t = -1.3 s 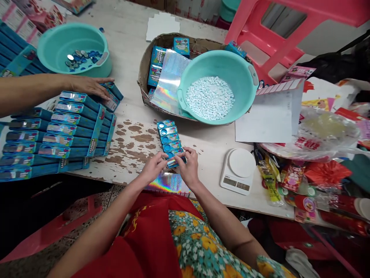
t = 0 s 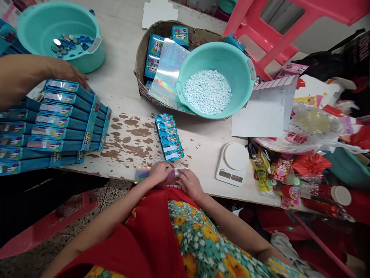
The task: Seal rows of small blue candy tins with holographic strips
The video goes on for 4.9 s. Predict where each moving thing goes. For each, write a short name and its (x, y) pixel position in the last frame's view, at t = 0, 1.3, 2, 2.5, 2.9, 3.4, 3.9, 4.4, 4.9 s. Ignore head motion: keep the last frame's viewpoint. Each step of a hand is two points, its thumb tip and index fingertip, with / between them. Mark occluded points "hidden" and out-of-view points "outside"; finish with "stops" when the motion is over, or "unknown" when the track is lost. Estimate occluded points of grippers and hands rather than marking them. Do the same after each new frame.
holographic strip: hidden hidden hidden hidden hidden (171, 154) (164, 133) (169, 132) (169, 132)
left hand: (172, 168)/(171, 172) (164, 142)/(161, 139) (168, 172)/(167, 168) (167, 167)/(167, 170) (168, 166)/(167, 169) (166, 157)/(167, 159) (159, 132)/(159, 131) (165, 170)/(161, 166) (164, 165)/(163, 169)
right hand: (178, 180)/(175, 178) (173, 138)/(176, 136) (174, 173)/(173, 166) (174, 180)/(170, 176) (175, 178)/(175, 179) (173, 151)/(175, 153) (169, 130)/(172, 128) (185, 162)/(185, 159) (170, 180)/(167, 176)

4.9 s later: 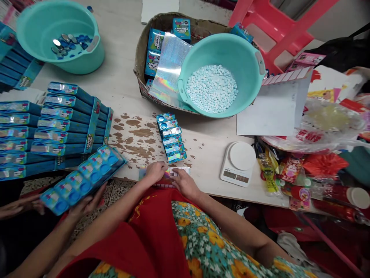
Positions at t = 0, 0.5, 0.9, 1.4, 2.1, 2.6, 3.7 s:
holographic strip: hidden (174, 168) (165, 126) (166, 126) (168, 124) (168, 124) hidden
left hand: (166, 166)/(165, 170) (172, 172)/(172, 179) (159, 128)/(160, 126) (160, 130)/(158, 127) (160, 171)/(160, 172) (161, 167)/(161, 171) (153, 118)/(154, 116)
right hand: (173, 182)/(170, 177) (176, 168)/(179, 170) (170, 123)/(171, 126) (170, 120)/(174, 118) (168, 177)/(165, 168) (168, 177)/(168, 176) (166, 114)/(167, 114)

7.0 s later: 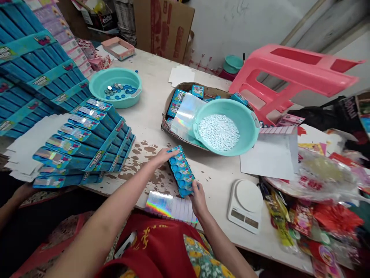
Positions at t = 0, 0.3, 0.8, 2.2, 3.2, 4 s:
holographic sticker sheet: (172, 208) (172, 208) (176, 213) (176, 211) (179, 215) (176, 213)
left hand: (178, 153)/(175, 151) (173, 152)/(166, 149) (168, 204)/(168, 203) (172, 199)/(170, 203) (174, 189)/(174, 188) (170, 203)/(169, 208)

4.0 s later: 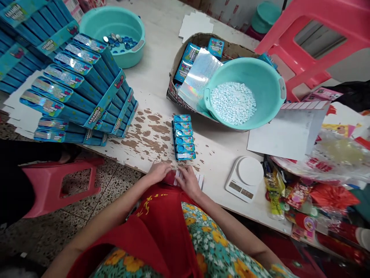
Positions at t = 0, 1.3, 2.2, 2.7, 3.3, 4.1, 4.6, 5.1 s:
left hand: (171, 169)/(170, 174) (180, 156)/(180, 157) (170, 163)/(168, 160) (166, 167)/(165, 171) (167, 163)/(171, 163) (176, 140)/(175, 138) (165, 166)/(165, 167) (162, 166)/(162, 169)
right hand: (178, 178)/(177, 170) (187, 152)/(189, 154) (195, 150)/(195, 146) (171, 179)/(168, 169) (174, 171)/(175, 174) (187, 139)/(189, 141) (179, 158)/(177, 154) (168, 181)/(164, 172)

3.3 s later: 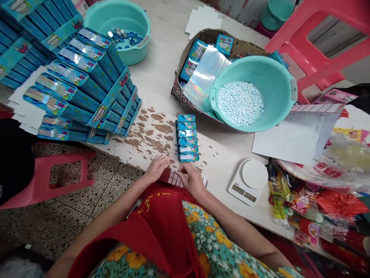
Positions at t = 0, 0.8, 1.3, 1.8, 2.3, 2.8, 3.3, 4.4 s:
left hand: (170, 163)/(174, 163) (180, 140)/(179, 137) (168, 166)/(167, 166) (164, 165)/(165, 168) (165, 164)/(165, 168) (165, 164)/(166, 167) (164, 164)/(165, 166) (161, 159)/(164, 157)
right hand: (177, 172)/(179, 174) (191, 139)/(193, 141) (183, 159)/(181, 155) (170, 181)/(166, 172) (174, 171)/(174, 173) (178, 173)/(180, 172) (187, 172)/(188, 169) (167, 171)/(169, 173)

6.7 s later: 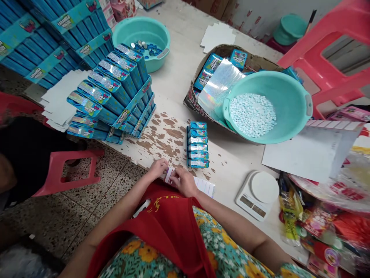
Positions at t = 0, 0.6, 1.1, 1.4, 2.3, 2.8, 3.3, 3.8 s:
holographic sticker sheet: (186, 181) (190, 183) (190, 183) (190, 183) (192, 184) (180, 193) (172, 234) (158, 225)
holographic strip: (169, 173) (197, 133) (196, 130) (198, 131) (198, 131) hidden hidden hidden
left hand: (169, 165)/(168, 166) (193, 133)/(193, 132) (190, 131)/(191, 127) (188, 134)/(187, 131) (182, 168)/(180, 172) (169, 165)/(167, 168) (132, 228)/(143, 223) (172, 231)/(178, 215)
right hand: (170, 177)/(172, 179) (202, 131)/(202, 133) (201, 128)/(202, 131) (204, 128)/(208, 127) (212, 195)/(212, 192) (204, 217)/(200, 208) (213, 244)/(190, 235) (183, 249)/(179, 232)

